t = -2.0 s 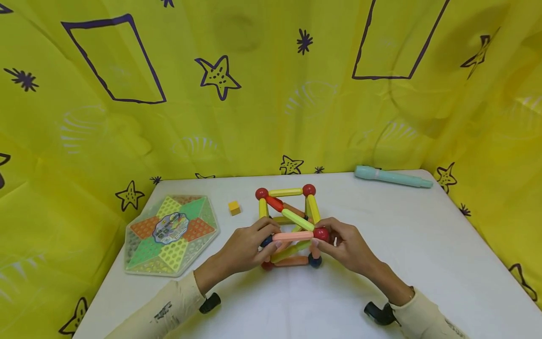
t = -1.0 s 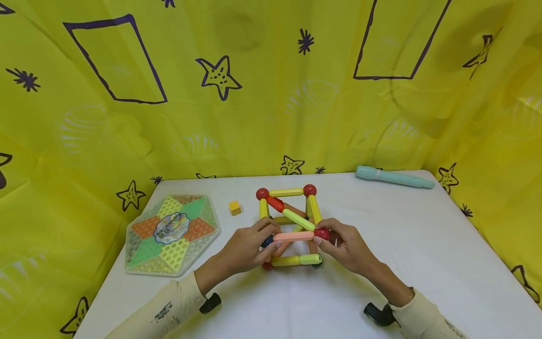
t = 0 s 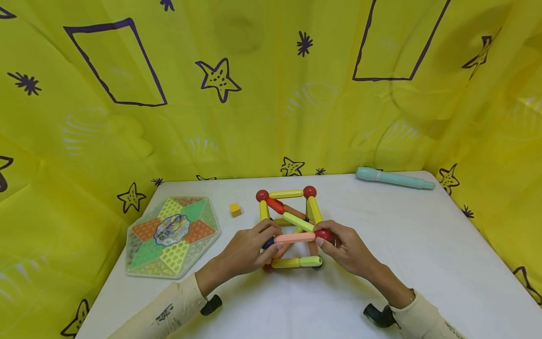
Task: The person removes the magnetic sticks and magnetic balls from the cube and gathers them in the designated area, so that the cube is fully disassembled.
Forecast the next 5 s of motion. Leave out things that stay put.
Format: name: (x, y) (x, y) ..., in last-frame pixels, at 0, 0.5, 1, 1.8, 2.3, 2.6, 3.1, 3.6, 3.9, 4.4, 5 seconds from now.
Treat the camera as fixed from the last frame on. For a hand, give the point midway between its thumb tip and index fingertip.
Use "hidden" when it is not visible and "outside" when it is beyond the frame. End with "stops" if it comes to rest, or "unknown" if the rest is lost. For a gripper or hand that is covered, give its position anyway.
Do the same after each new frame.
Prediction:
red magnetic ball: (324, 236) (324, 236) (329, 235) (330, 235) (333, 236) (335, 236) (339, 235) (346, 235) (353, 236) (365, 228) (382, 210)
light green magnetic stick: (299, 221) (299, 221) (303, 226) (305, 229) (306, 232) (307, 230) (311, 229) (316, 229) (321, 231) (332, 223) (355, 220)
right hand: (321, 238) (321, 238) (328, 237) (327, 237) (329, 236) (331, 235) (335, 234) (344, 235) (353, 236) (360, 229) (374, 208)

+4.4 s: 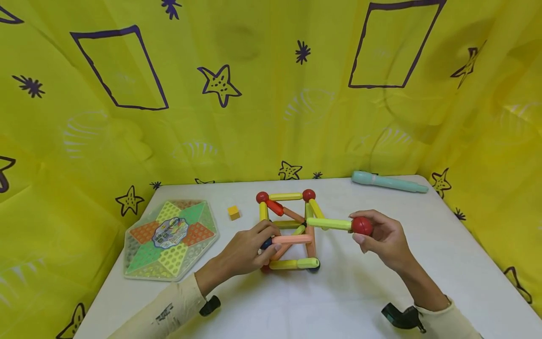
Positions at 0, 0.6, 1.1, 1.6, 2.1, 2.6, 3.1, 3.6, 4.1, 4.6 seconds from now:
red magnetic ball: (362, 227) (378, 210) (361, 202) (347, 208) stops
light green magnetic stick: (329, 223) (352, 220) (376, 234) hidden hidden hidden (356, 205) (361, 210) (369, 243) (354, 266)
right hand: (357, 229) (370, 209) (357, 202) (349, 209) (350, 209) (350, 210) (351, 208) (358, 205) (362, 227) (347, 258)

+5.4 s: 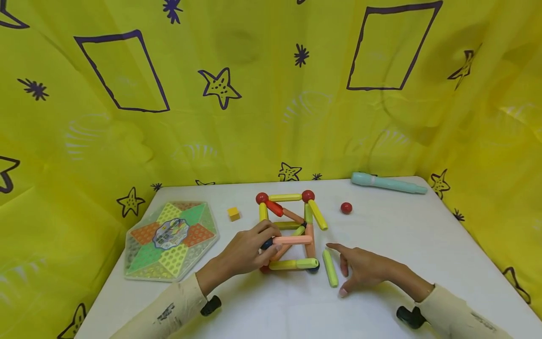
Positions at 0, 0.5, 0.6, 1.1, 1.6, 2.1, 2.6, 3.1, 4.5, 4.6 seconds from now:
light green magnetic stick: (330, 267) (334, 273) (335, 278) (333, 283) stops
yellow magnetic stick: (318, 214) (318, 214) (318, 214) (318, 214) (318, 214) (321, 214) (322, 205) (324, 205) (354, 238) (354, 240)
right hand: (336, 269) (336, 277) (338, 279) (336, 284) (333, 209) (321, 204) (317, 203) (318, 204) (354, 238) (354, 241)

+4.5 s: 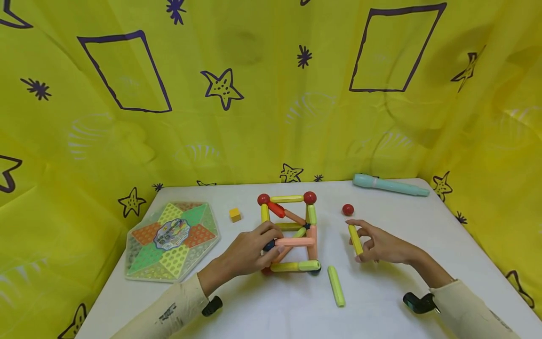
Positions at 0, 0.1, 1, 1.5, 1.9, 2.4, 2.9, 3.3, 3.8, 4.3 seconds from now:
yellow magnetic stick: (356, 240) (356, 242) (345, 246) (339, 245) (337, 245) (343, 254) (348, 281) (347, 283) stops
right hand: (356, 240) (356, 243) (344, 248) (337, 248) (335, 249) (341, 257) (346, 284) (346, 284) (343, 264) (301, 245)

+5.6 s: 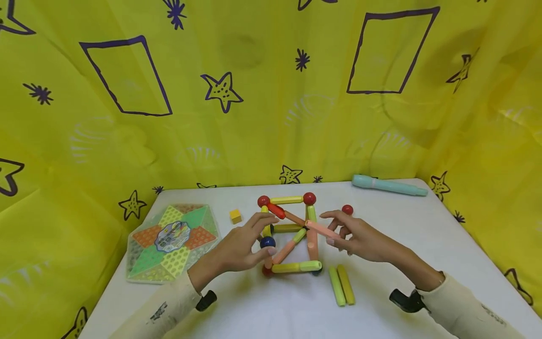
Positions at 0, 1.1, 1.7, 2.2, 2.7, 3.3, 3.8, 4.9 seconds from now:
pink magnetic stick: (323, 230) (356, 254) (358, 274) (352, 279) (353, 281) (352, 281) (354, 289) (354, 289)
pink magnetic stick: (313, 251) (313, 251) (313, 251) (313, 251) (313, 251) (313, 251) (313, 251) (326, 252)
left hand: (281, 234) (273, 198) stops
right hand: (327, 232) (359, 255) (359, 276) (354, 277) (354, 279) (353, 277) (333, 259) (324, 265)

